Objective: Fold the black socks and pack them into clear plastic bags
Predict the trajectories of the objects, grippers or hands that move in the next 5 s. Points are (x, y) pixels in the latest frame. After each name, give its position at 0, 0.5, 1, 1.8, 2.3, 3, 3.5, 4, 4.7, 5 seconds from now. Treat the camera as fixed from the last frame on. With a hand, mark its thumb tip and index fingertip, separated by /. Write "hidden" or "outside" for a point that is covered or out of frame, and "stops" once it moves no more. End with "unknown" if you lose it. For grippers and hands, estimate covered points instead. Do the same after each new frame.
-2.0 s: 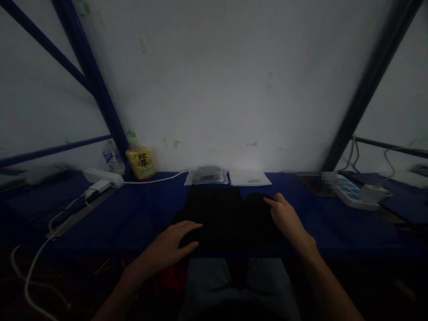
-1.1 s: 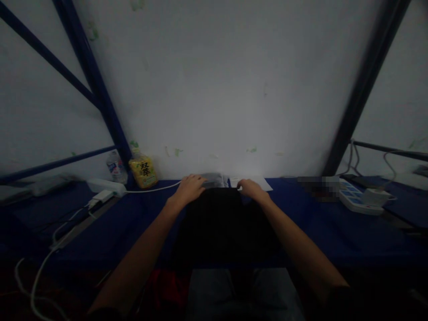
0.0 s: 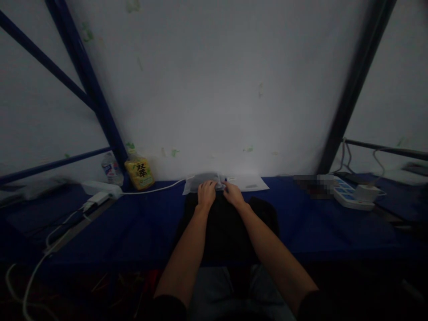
black socks: (206, 178) (211, 181) (214, 182) (222, 185) (223, 185) (232, 178) (255, 183) (224, 192) (207, 216) (216, 225)
clear plastic bag: (204, 183) (209, 183) (212, 183) (217, 185) (216, 186) (216, 185) (229, 183) (248, 181) stops
left hand: (213, 188)/(218, 183) (219, 185)/(221, 184) (224, 185)/(224, 184) (216, 182)/(217, 180) (219, 183)/(220, 180) (215, 186)/(219, 184) unknown
right hand: (226, 190)/(222, 182) (225, 186)/(222, 182) (228, 185)/(226, 185) (235, 179)/(231, 177) (232, 183)/(227, 179) (241, 176)/(237, 173) (260, 175)/(260, 176) (241, 195)/(232, 189) (220, 211)/(211, 209) (256, 223)/(246, 222)

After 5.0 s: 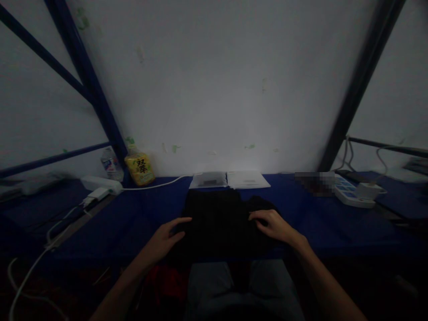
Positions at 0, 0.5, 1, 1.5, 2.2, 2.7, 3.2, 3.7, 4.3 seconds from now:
black socks: (217, 221) (225, 221) (228, 221) (225, 217) (234, 223) stops
black socks: (210, 179) (210, 179) (210, 179) (210, 179) (211, 177) (215, 178) (222, 182) (225, 181) (232, 182)
clear plastic bag: (208, 180) (208, 180) (208, 180) (208, 180) (208, 178) (210, 179) (218, 179) (223, 178) (229, 178)
left hand: (186, 232)/(191, 218) (203, 246)/(208, 228) (193, 242)/(203, 233) (196, 196)/(199, 195) (220, 178)/(216, 173) (212, 186)/(214, 180) (222, 182)/(223, 178) (222, 178)/(222, 177) (223, 178)/(224, 177)
right hand: (258, 220)/(248, 219) (228, 230)/(226, 223) (275, 216)/(266, 198) (244, 198)/(237, 194) (228, 180)/(228, 179) (233, 185)/(235, 184) (233, 180)/(229, 178) (236, 175)/(234, 178) (241, 176)/(237, 173)

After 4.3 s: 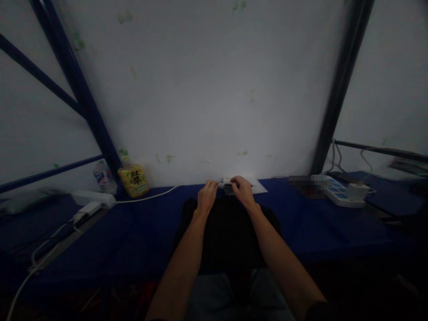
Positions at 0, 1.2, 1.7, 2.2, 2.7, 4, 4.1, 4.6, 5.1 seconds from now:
black socks: (227, 190) (230, 190) (225, 195) (236, 187) (208, 229) (217, 232) (217, 233) stops
clear plastic bag: (224, 185) (230, 185) (245, 186) stops
right hand: (236, 183)/(231, 181) (241, 190)/(231, 183) (234, 188)/(229, 181) (244, 177)/(241, 177) (207, 227)/(196, 217) (253, 228)/(245, 230) (241, 234)/(231, 235) (251, 224)/(251, 219) (259, 241)/(239, 229)

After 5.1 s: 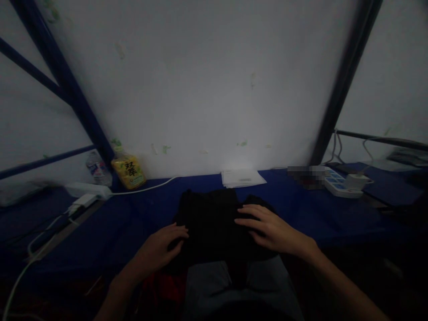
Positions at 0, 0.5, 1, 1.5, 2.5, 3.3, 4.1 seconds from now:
black socks: (217, 223) (218, 215) (228, 221) (225, 228) (227, 218) (221, 218) (219, 217)
left hand: (181, 243)/(189, 237) (193, 190)/(194, 194) (216, 230)/(218, 207) (188, 273)/(180, 266) (216, 212)/(209, 201) (204, 193)/(200, 191) (194, 191)/(195, 190)
right hand: (256, 232)/(237, 221) (234, 191)/(231, 189) (254, 207)/(250, 199) (267, 233)/(271, 240) (237, 207)/(241, 202) (228, 190)/(229, 188) (231, 187)/(229, 187)

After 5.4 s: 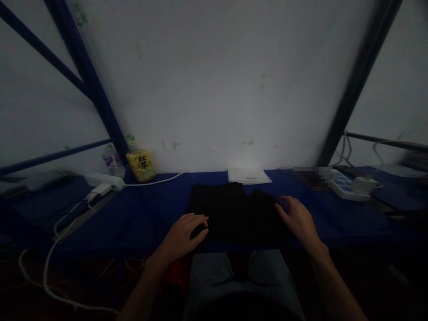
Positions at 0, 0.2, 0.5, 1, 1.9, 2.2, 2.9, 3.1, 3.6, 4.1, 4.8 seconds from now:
black socks: (234, 215) (239, 214) (235, 204) (229, 212) (220, 211) (219, 212) (221, 209) (227, 201) (238, 207) (237, 208) (235, 201)
left hand: (207, 230)/(211, 226) (233, 232)/(238, 222) (251, 232)/(252, 226) (230, 226)/(235, 222) (210, 221)/(214, 219) (212, 226)/(217, 219) (212, 219)/(224, 215) (218, 187)/(224, 187) (241, 178)/(242, 179) (240, 177)/(239, 177) (230, 171)/(234, 166)
right hand: (277, 205)/(277, 201) (281, 204)/(281, 206) (247, 192)/(248, 196) (248, 211)/(233, 208) (234, 209)/(228, 211) (234, 211)/(222, 208) (238, 213)/(226, 214) (238, 208)/(225, 205) (239, 209)/(228, 205) (239, 209)/(229, 204) (240, 200)/(230, 195)

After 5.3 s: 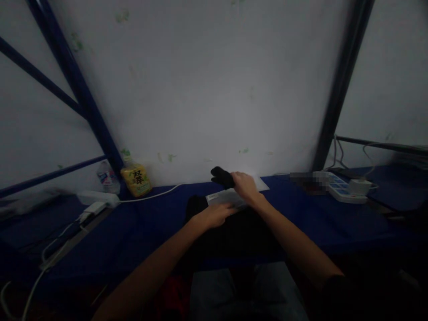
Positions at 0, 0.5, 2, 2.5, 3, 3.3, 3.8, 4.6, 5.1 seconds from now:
black socks: (223, 177) (228, 205) (226, 206) (226, 206) (225, 206) (223, 203) (221, 202) (215, 202) (208, 197)
clear plastic bag: (226, 199) (214, 197) (225, 195) (225, 195) (225, 194) (223, 196) (221, 194) (217, 191) (209, 192)
left hand: (226, 216)/(239, 214) (224, 213)/(231, 200) (218, 210)/(240, 199) (217, 209)/(236, 201) (218, 213)/(233, 201) (215, 207)/(223, 197) (215, 202)/(219, 199) (209, 197)/(213, 194) (202, 192)/(205, 189)
right hand: (236, 181)/(232, 179) (237, 210)/(230, 209) (226, 209)/(219, 201) (226, 208)/(220, 205) (226, 211)/(222, 207) (229, 203)/(222, 195) (224, 202)/(218, 197) (217, 198)/(211, 192) (207, 189)/(205, 189)

